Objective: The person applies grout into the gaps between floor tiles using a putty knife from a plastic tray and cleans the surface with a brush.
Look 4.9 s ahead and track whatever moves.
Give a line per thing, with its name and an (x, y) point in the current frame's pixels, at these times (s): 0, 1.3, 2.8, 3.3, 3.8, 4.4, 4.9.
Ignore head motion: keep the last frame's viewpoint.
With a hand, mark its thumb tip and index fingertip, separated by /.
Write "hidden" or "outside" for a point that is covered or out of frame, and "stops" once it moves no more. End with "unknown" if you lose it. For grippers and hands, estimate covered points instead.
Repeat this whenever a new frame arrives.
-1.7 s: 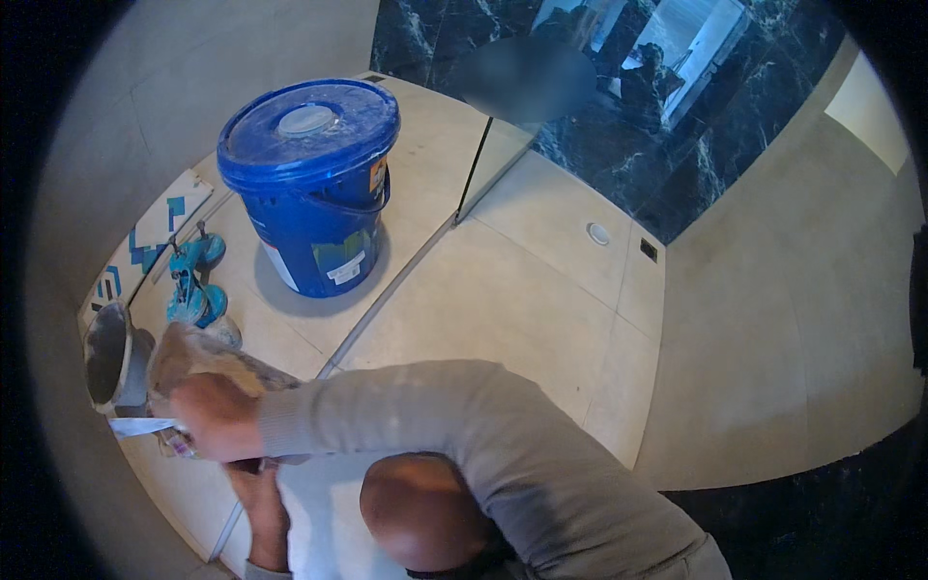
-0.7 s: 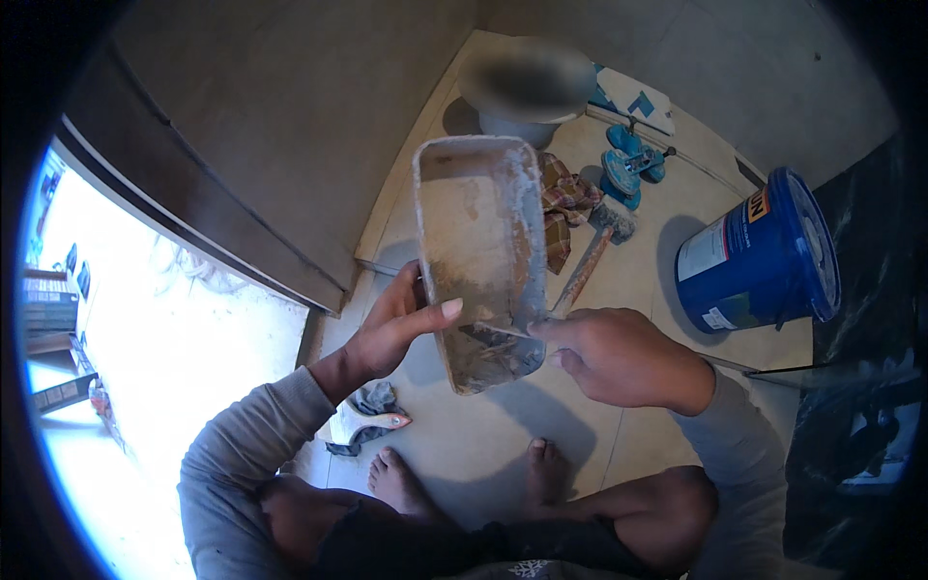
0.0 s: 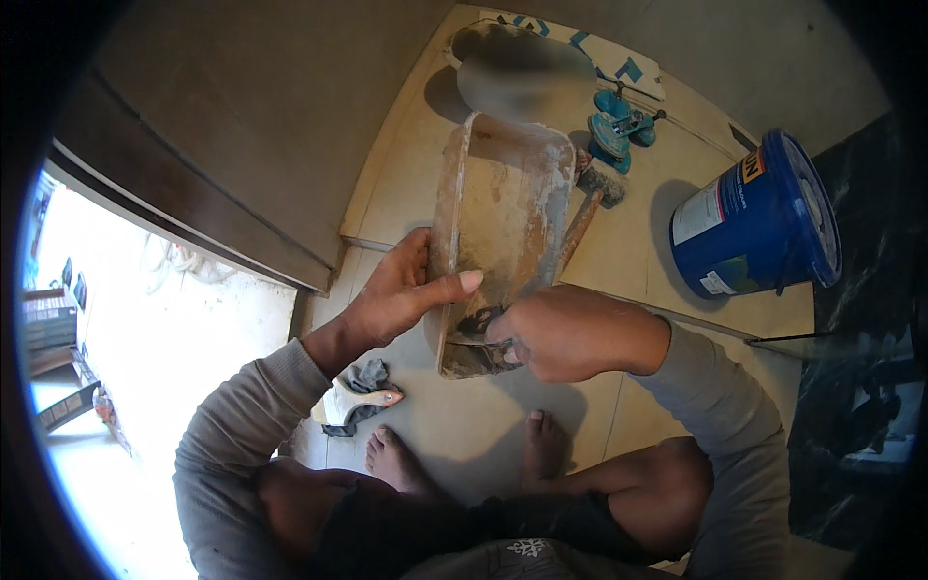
rectangular plastic grout tray: (500, 239) (521, 250) (438, 262) (449, 256) (457, 257) (460, 257) (464, 256)
putty knife with wooden handle: (496, 341) (530, 353) (598, 329) (612, 330) (614, 322) (619, 330) (628, 325)
left hand: (478, 278)/(463, 240) (501, 285)/(483, 252) (409, 286)/(405, 254) (418, 281)/(418, 249) (426, 280)/(422, 248) (431, 286)/(425, 250) unknown
right hand: (525, 355)/(506, 345) (554, 365)/(534, 352) (589, 349)/(600, 334) (606, 352)/(612, 338) (621, 344)/(619, 335) (616, 349)/(620, 337) (627, 342)/(627, 340)

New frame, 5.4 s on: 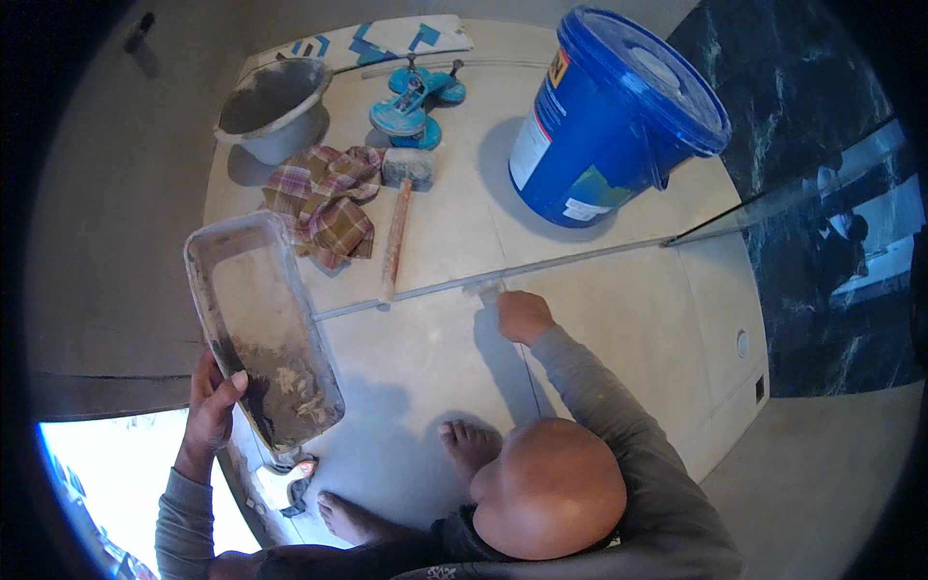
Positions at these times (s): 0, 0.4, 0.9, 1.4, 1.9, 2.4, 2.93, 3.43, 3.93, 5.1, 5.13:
rectangular plastic grout tray: (265, 331) (259, 333) (250, 336) (248, 349) (251, 338) (244, 340) (237, 350) (235, 353) (236, 350) stops
putty knife with wooden handle: (496, 297) (476, 293) (523, 304) (462, 314) (462, 306) (504, 295) (445, 317) (481, 321) (479, 301) (454, 324) (462, 329)
left hand: (240, 379)/(241, 336) (236, 385)/(236, 339) (229, 387)/(230, 339) (229, 397)/(231, 353) (231, 389)/(231, 341) (225, 395)/(226, 345) (216, 400)/(223, 361) (211, 402)/(217, 361) (211, 396)/(213, 358) (216, 389)/(220, 351) (216, 390)/(220, 352)
right hand: (504, 311)/(506, 314) (492, 297)/(494, 296) (540, 315)/(529, 307) (463, 339)/(467, 313) (472, 323)/(474, 318) (511, 307)/(507, 299) (451, 341)/(451, 320) (491, 309)/(480, 303) (484, 286)/(479, 285) (458, 325)/(449, 328) (462, 322)/(454, 325)

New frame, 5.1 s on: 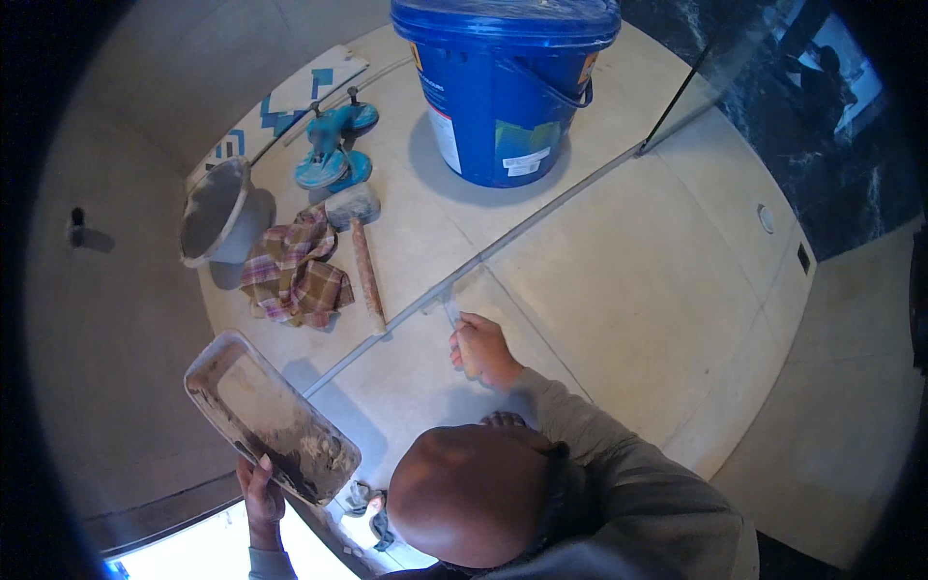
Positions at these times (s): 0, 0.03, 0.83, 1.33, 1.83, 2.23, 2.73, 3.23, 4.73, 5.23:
rectangular plastic grout tray: (274, 418) (272, 418) (264, 424) (270, 421) (275, 418) (275, 416) (273, 419) (268, 422) (330, 479) (325, 484)
putty knife with wooden handle: (457, 323) (466, 325) (479, 301) (471, 310) (497, 295) (490, 296) (498, 290) (496, 301) (392, 363) (394, 360)
left hand: (264, 460)/(261, 429) (264, 461)/(262, 430) (260, 467)/(256, 434) (262, 466)/(258, 432) (267, 462)/(264, 428) (266, 461)/(262, 426) (265, 462)/(264, 428) (265, 464)/(261, 430) (349, 511)/(346, 486) (347, 519)/(346, 494)
right hand: (461, 323)/(454, 328) (463, 319)/(457, 324) (475, 291)/(473, 289) (471, 298)/(465, 299) (496, 282)/(492, 286) (489, 285)/(485, 287) (499, 274)/(495, 280) (489, 285)/(483, 289) (407, 374)/(396, 359) (402, 378)/(400, 362)

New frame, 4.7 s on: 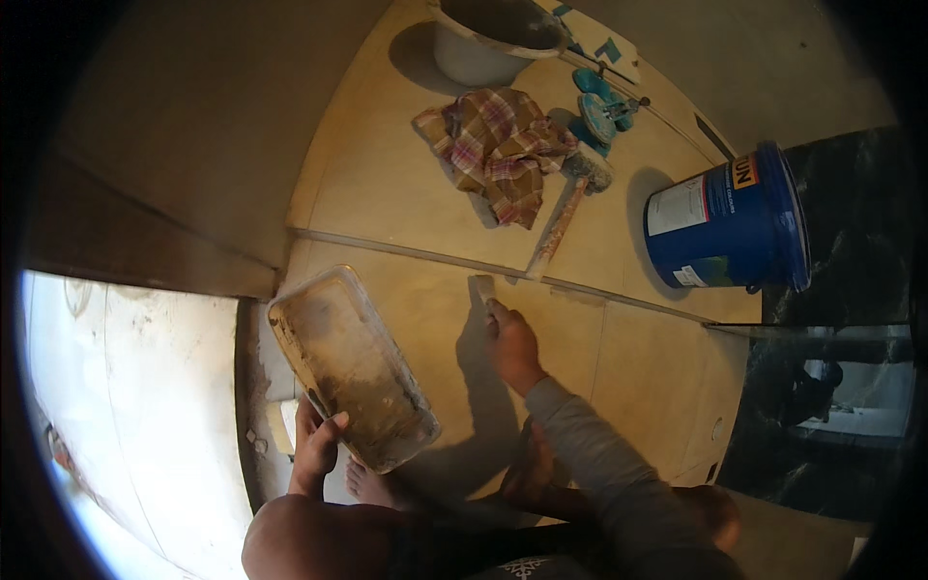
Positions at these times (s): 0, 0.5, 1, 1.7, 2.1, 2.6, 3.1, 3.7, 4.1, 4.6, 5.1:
rectangular plastic grout tray: (354, 368) (335, 368) (329, 370) (344, 365) (341, 370) (426, 391) (476, 389) stops
putty knife with wooden handle: (487, 302) (478, 298) (482, 293) (499, 299) (494, 293) (544, 304) (553, 321) (553, 339) stops
wide paint brush: (284, 425) (284, 425) (284, 425) (284, 425) (284, 425) (284, 425) (284, 425) (310, 418) (344, 365) (306, 290) (318, 280)
left hand: (341, 420)/(338, 379) (326, 425)/(324, 387) (322, 426)/(318, 384) (330, 424)/(328, 382) (330, 426)/(329, 384) (415, 431)/(398, 392) (452, 432)/(428, 386) (324, 433)/(320, 414) (355, 391)/(363, 374) (348, 322)/(357, 307) (350, 311)/(357, 297)
right hand: (492, 324)/(491, 302) (474, 320)/(480, 305) (495, 319)/(491, 293) (495, 324)/(497, 306) (505, 316)/(503, 297) (553, 321)/(545, 304) (563, 338)/(562, 319) (631, 321)/(628, 295) (643, 342)/(642, 322) (661, 360)/(663, 339) (668, 357)/(671, 335)

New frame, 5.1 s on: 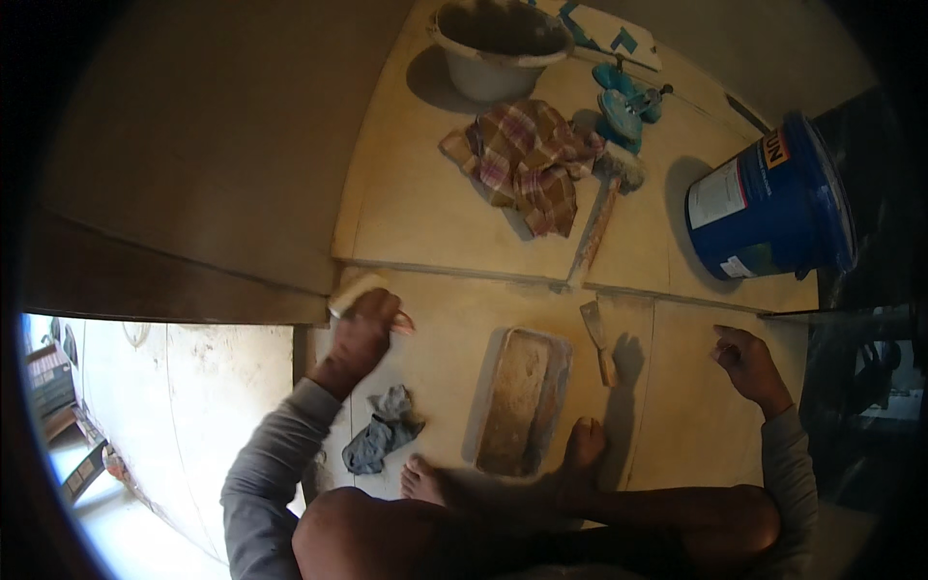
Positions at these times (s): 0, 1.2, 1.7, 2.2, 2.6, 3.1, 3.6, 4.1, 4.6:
wide paint brush: (367, 303) (371, 311) (336, 350) (328, 351) (337, 312) (313, 332) (316, 347) (249, 409) (249, 409)
left hand: (399, 329)/(404, 316) (402, 335)/(411, 322) (360, 364)/(361, 348) (349, 351)/(346, 346) (351, 322)/(346, 315) (325, 330)/(320, 327) (331, 353)/(329, 345) (207, 423)/(210, 422) (329, 373)/(312, 334)
right hand: (714, 354)/(717, 331) (712, 370)/(713, 345) (711, 355)/(709, 330) (708, 347)/(707, 321) (708, 351)/(706, 326) (699, 346)/(696, 321) (693, 347)/(692, 324) (665, 350)/(666, 328) (606, 303)/(604, 282)

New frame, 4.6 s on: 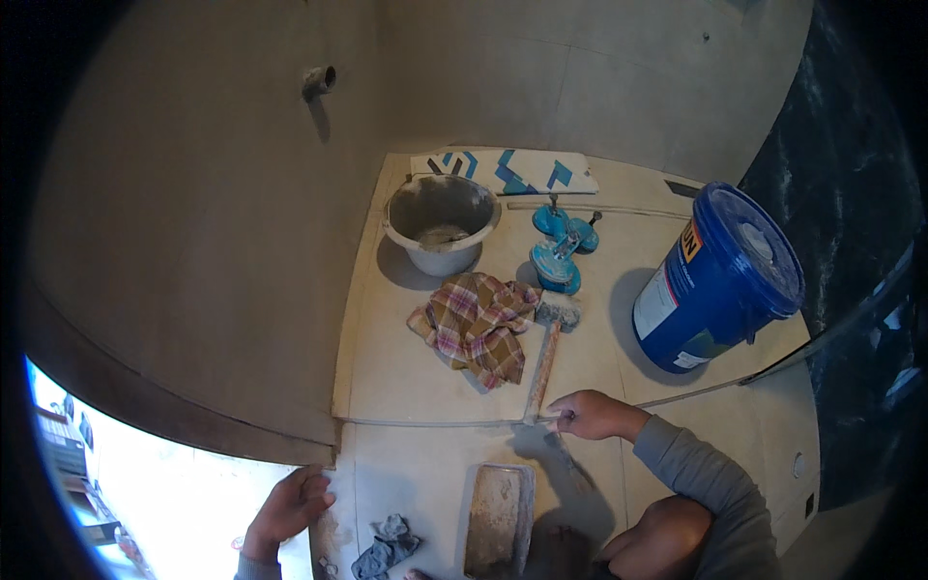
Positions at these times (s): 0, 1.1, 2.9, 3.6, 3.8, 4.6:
rectangular plastic grout tray: (499, 522) (479, 519) (429, 529) (437, 534) stops
putty knife with wooden handle: (566, 463) (565, 451) (551, 443) (562, 438) (563, 444) (582, 434)
left hand: (332, 500)/(318, 473) (446, 521)/(447, 514) (386, 541)/(400, 527) stops
right hand: (551, 431)/(552, 413) (571, 474)/(568, 450) (552, 457)/(554, 443) (560, 458)/(564, 445) (565, 458)/(564, 448) (588, 451)/(583, 439)

